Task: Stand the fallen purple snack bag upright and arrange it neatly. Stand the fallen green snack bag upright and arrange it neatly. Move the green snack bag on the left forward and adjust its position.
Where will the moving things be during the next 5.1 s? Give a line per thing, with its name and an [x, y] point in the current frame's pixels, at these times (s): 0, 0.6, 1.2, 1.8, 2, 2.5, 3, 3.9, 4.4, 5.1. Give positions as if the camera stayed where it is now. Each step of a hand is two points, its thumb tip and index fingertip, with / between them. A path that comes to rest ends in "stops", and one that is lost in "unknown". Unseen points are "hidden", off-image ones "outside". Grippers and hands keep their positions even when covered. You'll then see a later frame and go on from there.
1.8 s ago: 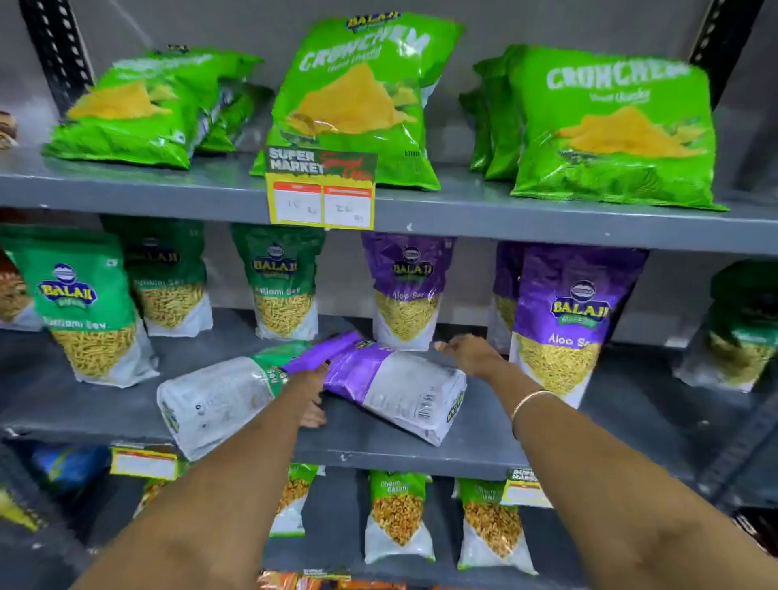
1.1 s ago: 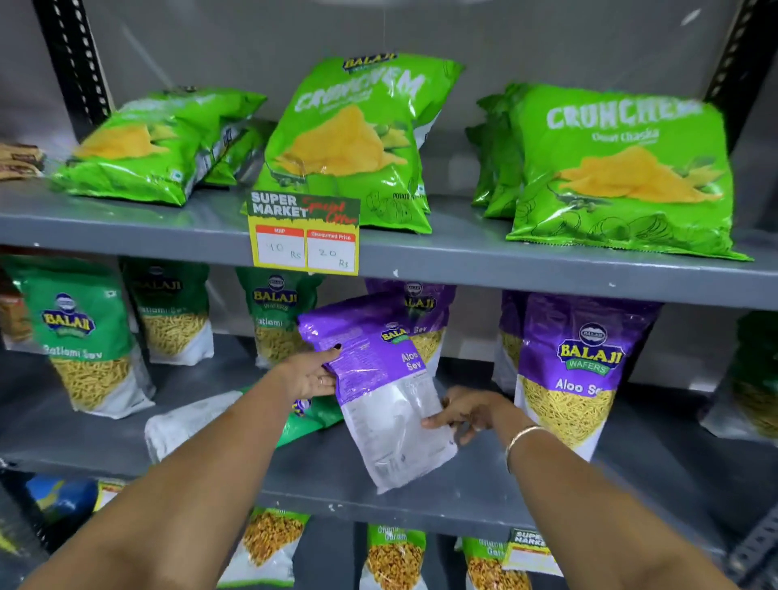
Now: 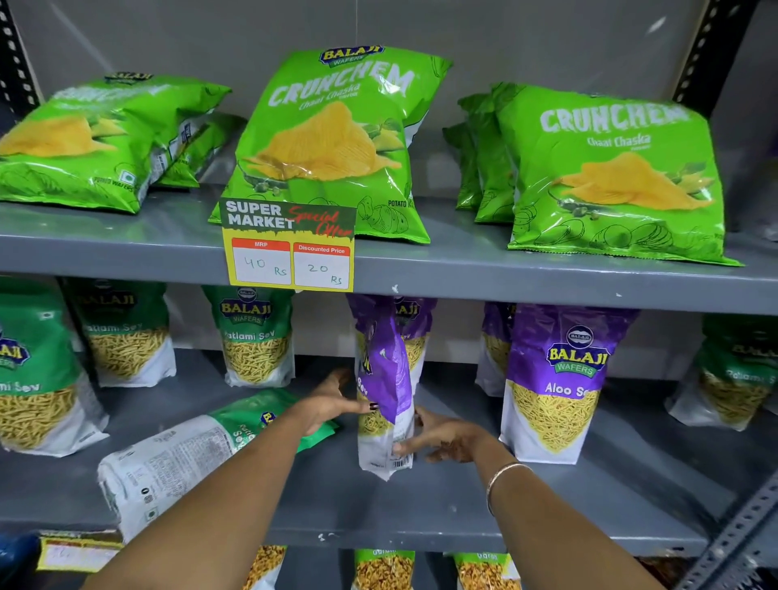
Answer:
purple Aloo Sev snack bag: [384, 384] [397, 373] stops
green Ratlami Sev snack bag: [204, 453] [204, 453] [204, 453] [176, 473] [170, 435] [199, 366] [193, 370] [212, 372] [223, 364] [219, 366]
left hand: [374, 415]/[354, 380] [371, 415]/[350, 383] [327, 407]/[306, 384] [166, 456]/[160, 462] [152, 459]/[160, 444] [190, 425]/[194, 388] [166, 438]/[192, 404] [203, 408]/[190, 391] [210, 403]/[188, 391] outside/[4, 403]
right hand: [392, 453]/[395, 418] [426, 416]/[427, 410] [422, 450]/[437, 448] [267, 431]/[262, 442] [247, 396]/[255, 398] [251, 349]/[248, 344] [223, 409]/[234, 416] [222, 429]/[257, 383] [231, 419]/[271, 391] [32, 446]/[102, 413]

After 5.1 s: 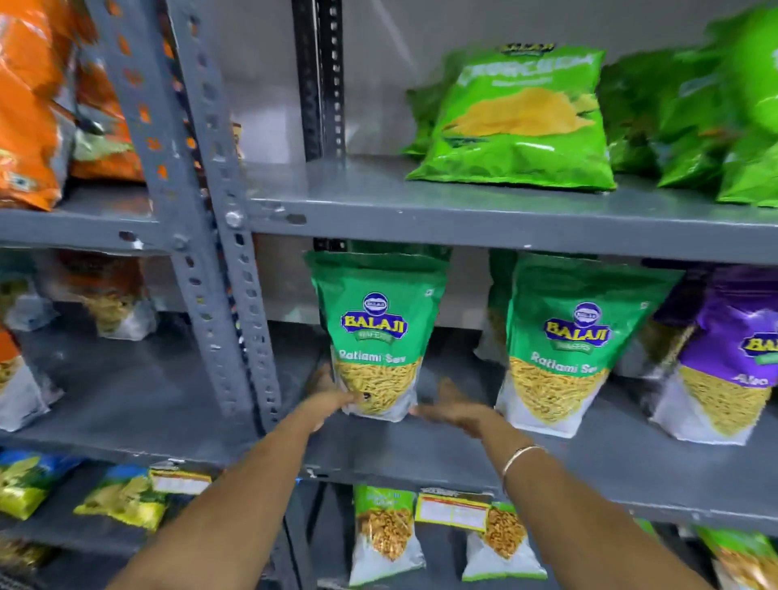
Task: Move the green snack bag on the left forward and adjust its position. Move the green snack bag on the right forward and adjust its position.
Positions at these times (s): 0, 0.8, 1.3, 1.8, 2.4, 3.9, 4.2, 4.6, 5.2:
purple Aloo Sev snack bag: [729, 359] [729, 359] [729, 359] [729, 359] [729, 359] [729, 359] [735, 357] [755, 369] outside
green Ratlami Sev snack bag: [569, 344] [569, 344] [569, 344] [569, 344] [569, 344] [570, 392] stops
green Ratlami Sev snack bag: [376, 335] [390, 365] [389, 373] [381, 378] stops
left hand: [364, 399]/[347, 372] [375, 443]/[348, 401] [379, 455]/[347, 408] [391, 481]/[369, 505] [539, 409]/[521, 385] [687, 507]/[651, 516] [725, 420]/[651, 389] [746, 433]/[720, 400] outside/[737, 440]
right hand: [409, 413]/[428, 385] [396, 434]/[417, 398] [392, 446]/[416, 404] [473, 442]/[495, 444] [579, 415]/[576, 384] [738, 459]/[753, 435] [753, 425]/[764, 393] [765, 440]/[747, 416] outside

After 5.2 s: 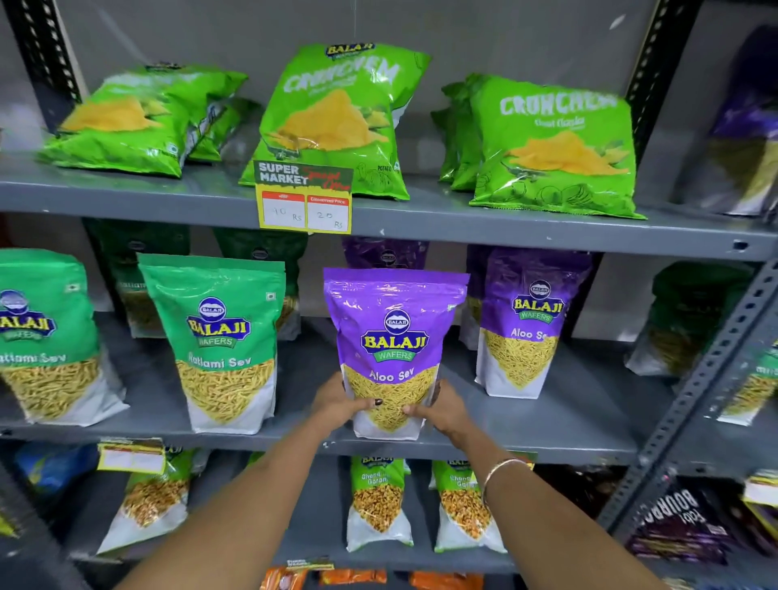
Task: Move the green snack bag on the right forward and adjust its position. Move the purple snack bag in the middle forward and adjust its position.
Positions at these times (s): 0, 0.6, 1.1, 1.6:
purple Aloo Sev snack bag: [530, 322] [530, 322] [521, 327] [545, 351]
left hand: [377, 402]/[359, 381] [446, 439]/[434, 456] [512, 376]/[490, 358] [530, 411]/[516, 398]
right hand: [393, 413]/[412, 396] [482, 395]/[511, 382] [527, 381]/[535, 366] [551, 412]/[556, 392]

